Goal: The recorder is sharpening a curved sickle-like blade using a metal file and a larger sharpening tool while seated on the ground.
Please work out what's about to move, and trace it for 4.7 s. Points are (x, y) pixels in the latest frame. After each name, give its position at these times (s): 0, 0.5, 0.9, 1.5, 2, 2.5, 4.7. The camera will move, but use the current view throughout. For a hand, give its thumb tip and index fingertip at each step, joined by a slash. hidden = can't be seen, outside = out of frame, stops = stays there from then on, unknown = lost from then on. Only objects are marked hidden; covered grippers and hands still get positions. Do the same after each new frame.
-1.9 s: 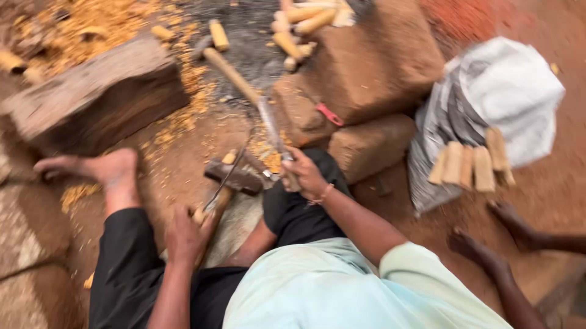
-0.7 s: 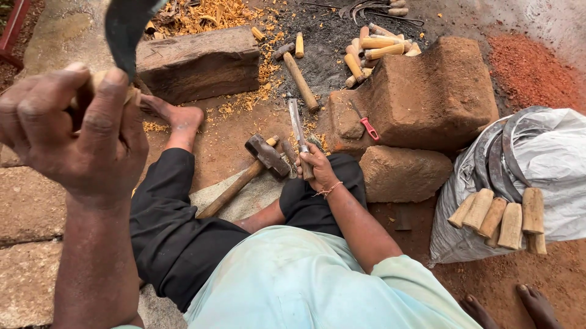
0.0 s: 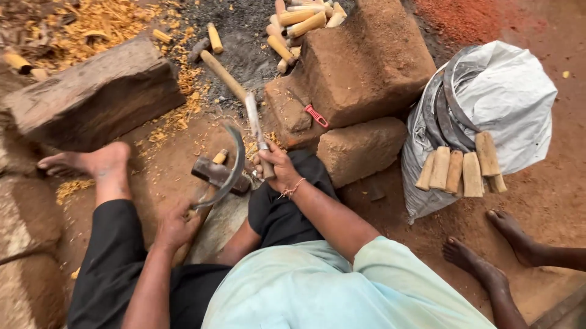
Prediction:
curved sickle with wooden handle: (226, 187) (207, 197) (212, 203) (212, 203) (212, 203) (212, 203) hidden
large metal file with wooden handle: (258, 134) (253, 132) (254, 136) (253, 142) (254, 140) (256, 136) (230, 182)
left hand: (192, 214)/(193, 204) (174, 210)/(167, 192) (66, 139)/(66, 166) (347, 328)/(343, 246) (431, 285)/(418, 209) (240, 165)/(235, 152) unknown
right hand: (262, 151)/(260, 139) (262, 150)/(256, 139) (262, 155)/(256, 144) (263, 160)/(257, 146) (265, 155)/(257, 144) (266, 152)/(260, 144) (270, 195)/(250, 177)

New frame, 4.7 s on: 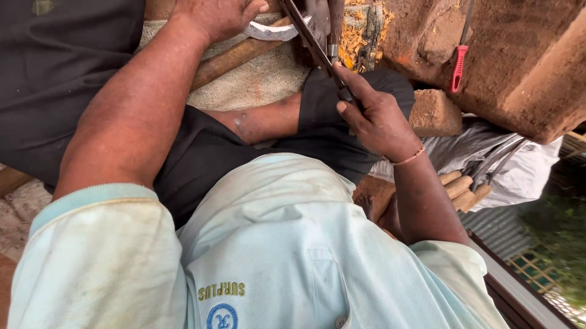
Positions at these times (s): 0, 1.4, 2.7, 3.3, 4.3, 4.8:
large metal file with wooden handle: (309, 41) (330, 34) (278, 37) (295, 62) (311, 34) (290, 40)
right hand: (340, 109)/(339, 65) (334, 91)/(333, 46) (297, 86)/(290, 48) (318, 115)/(314, 77) (318, 78)/(318, 37) (305, 85)/(301, 46)

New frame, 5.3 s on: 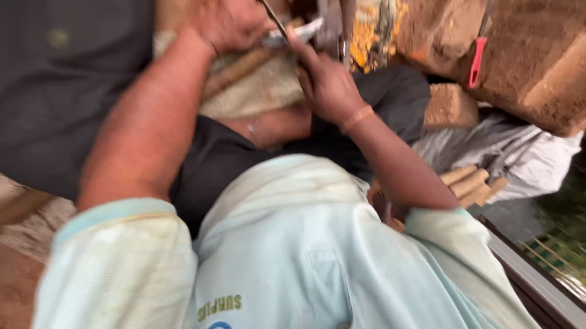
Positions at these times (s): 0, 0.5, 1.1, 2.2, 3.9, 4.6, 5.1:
large metal file with wooden handle: (283, 32) (287, 45) (293, 43) (318, 25) (304, 56) (291, 45) (301, 62)
right hand: (305, 78)/(299, 38) (311, 93)/(306, 54) (313, 91)/(305, 51) (319, 68)/(317, 22) (323, 94)/(314, 53) (313, 88)/(306, 51) (321, 103)/(313, 61)

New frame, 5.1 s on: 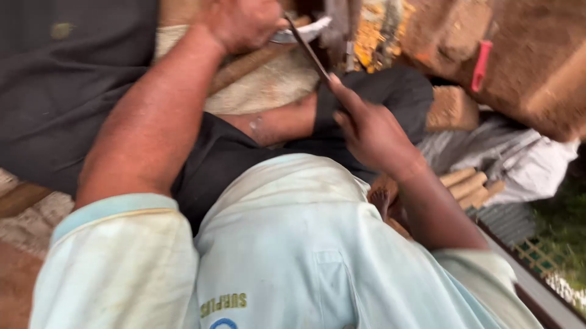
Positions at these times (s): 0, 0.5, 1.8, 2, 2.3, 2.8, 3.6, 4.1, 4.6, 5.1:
large metal file with wooden handle: (316, 61) (347, 32) (340, 22) (351, 36) (322, 46) (326, 61) (327, 64) (306, 32) (301, 27) (309, 55)
right hand: (333, 106)/(329, 62) (349, 74)/(354, 26) (334, 48)/(344, 9) (360, 73)/(364, 26) (354, 93)/(346, 52) (351, 106)/(342, 64) (346, 112)/(341, 70) (328, 81)/(321, 43) (316, 72)/(313, 34) (330, 105)/(326, 65)

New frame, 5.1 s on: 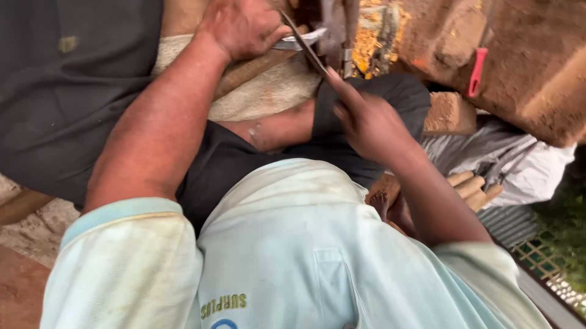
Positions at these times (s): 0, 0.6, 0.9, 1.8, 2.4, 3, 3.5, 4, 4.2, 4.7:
large metal file with wooden handle: (312, 57) (293, 25) (317, 51) (295, 21) (316, 57) (319, 47) (328, 60) (310, 35) (311, 45) (320, 58)
left hand: (292, 32)/(270, 30) (287, 27)/(272, 25) (282, 24)/(269, 25) (292, 23)/(277, 22) (290, 25)/(269, 25) (291, 19)/(275, 18) (296, 26)/(271, 23) (295, 31)/(272, 27) (295, 27)/(274, 27) (289, 29)/(270, 25)
right hand: (334, 105)/(330, 65) (316, 71)/(309, 30) (336, 98)/(328, 56) (313, 68)/(309, 29) (342, 112)/(338, 77) (353, 101)/(346, 63) (358, 113)/(350, 75) (329, 76)/(318, 40) (338, 98)/(330, 59) (350, 111)/(341, 71)

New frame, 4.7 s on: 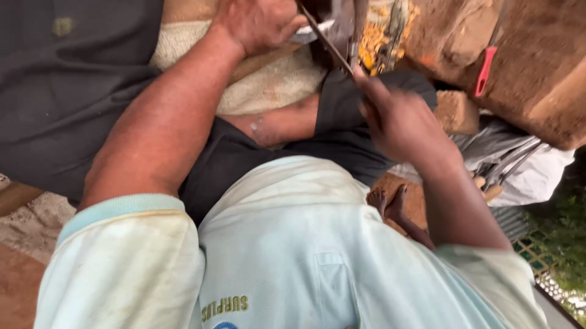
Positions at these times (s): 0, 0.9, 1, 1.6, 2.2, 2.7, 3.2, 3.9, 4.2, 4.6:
curved sickle with wooden handle: (300, 36) (300, 28) (305, 32) (304, 30) (298, 35) (297, 35) (292, 25) (301, 32) (301, 28) (296, 26)
large metal file with wooden handle: (334, 51) (310, 13) (321, 23) (332, 42) (316, 34) (326, 49) (334, 25) (314, 14) (327, 30) (311, 12)
left hand: (301, 18)/(280, 14) (306, 18)/(286, 16) (307, 15)/(286, 14) (301, 16)/(286, 17) (305, 19)/(286, 18) (302, 17)/(281, 17) (306, 8)/(283, 9) (307, 11)/(284, 10) (303, 15)/(281, 15) (304, 17)/(280, 14)
right hand: (363, 106)/(355, 65) (333, 60)/(330, 20) (335, 63)/(331, 23) (353, 96)/(348, 56) (334, 83)/(331, 41) (346, 96)/(341, 53) (373, 85)/(366, 44) (334, 55)/(326, 20) (345, 73)/(337, 34) (332, 60)/(324, 22)

